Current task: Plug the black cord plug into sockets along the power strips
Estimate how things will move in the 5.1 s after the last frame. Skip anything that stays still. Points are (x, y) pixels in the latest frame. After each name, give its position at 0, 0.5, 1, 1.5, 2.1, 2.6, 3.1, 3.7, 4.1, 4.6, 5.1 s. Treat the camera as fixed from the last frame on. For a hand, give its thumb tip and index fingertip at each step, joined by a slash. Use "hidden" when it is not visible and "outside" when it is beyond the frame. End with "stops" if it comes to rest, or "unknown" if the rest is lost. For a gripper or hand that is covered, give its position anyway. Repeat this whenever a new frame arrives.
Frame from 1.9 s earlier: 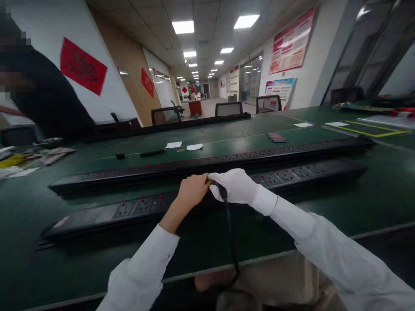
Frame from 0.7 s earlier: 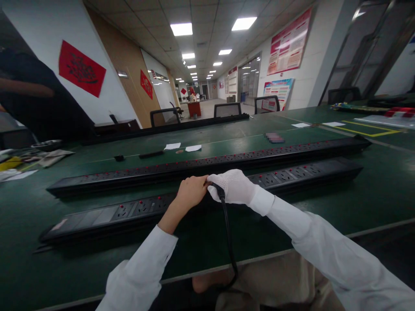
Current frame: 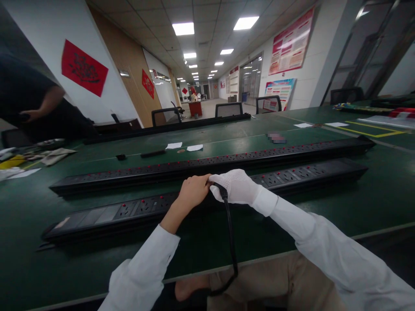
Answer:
black power cord with plug: (223, 192) (223, 192) (223, 192) (223, 192) (223, 193) (224, 193) (233, 185) (238, 184) (224, 188) (218, 191) (222, 194)
long black power strip with blank panels: (216, 192) (214, 192) (215, 192) (214, 192) (214, 192) (216, 192) (229, 188) (233, 188) stops
left hand: (210, 181)/(212, 181) (212, 181)/(209, 180) (209, 180)/(208, 182) (209, 179)/(208, 181) (209, 180)/(208, 182) (207, 179)/(210, 178) (203, 176)/(207, 174) (212, 178)/(210, 178) (209, 180)/(209, 180) stops
right hand: (215, 186)/(215, 183) (215, 187)/(212, 178) (215, 187)/(212, 178) (215, 187)/(213, 179) (215, 187)/(212, 178) (214, 187)/(215, 180) (226, 182)/(229, 184) (232, 180)/(231, 181) (216, 182)/(217, 181) (211, 184)/(214, 183) (213, 187)/(216, 183)

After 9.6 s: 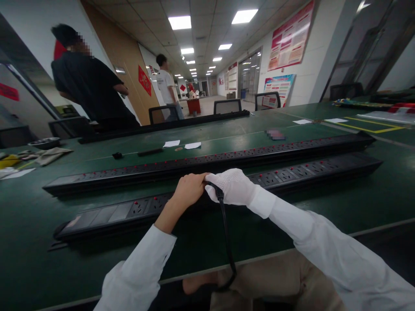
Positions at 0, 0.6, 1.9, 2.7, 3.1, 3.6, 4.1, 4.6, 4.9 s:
left hand: (204, 180)/(210, 174) (205, 181)/(208, 180) stops

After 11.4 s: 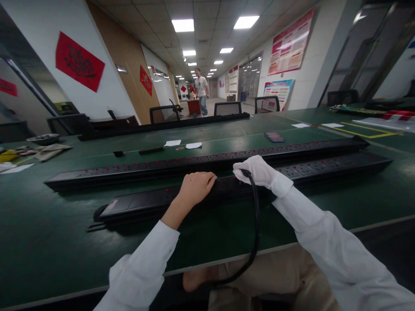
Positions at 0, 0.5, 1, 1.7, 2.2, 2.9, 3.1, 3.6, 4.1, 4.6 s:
black power cord with plug: (246, 173) (245, 171) (228, 179) (225, 182) (227, 184) stops
right hand: (238, 172)/(243, 176) (236, 166)/(232, 167) (220, 174)/(222, 176) (217, 178)/(220, 177) (220, 178)/(215, 175) stops

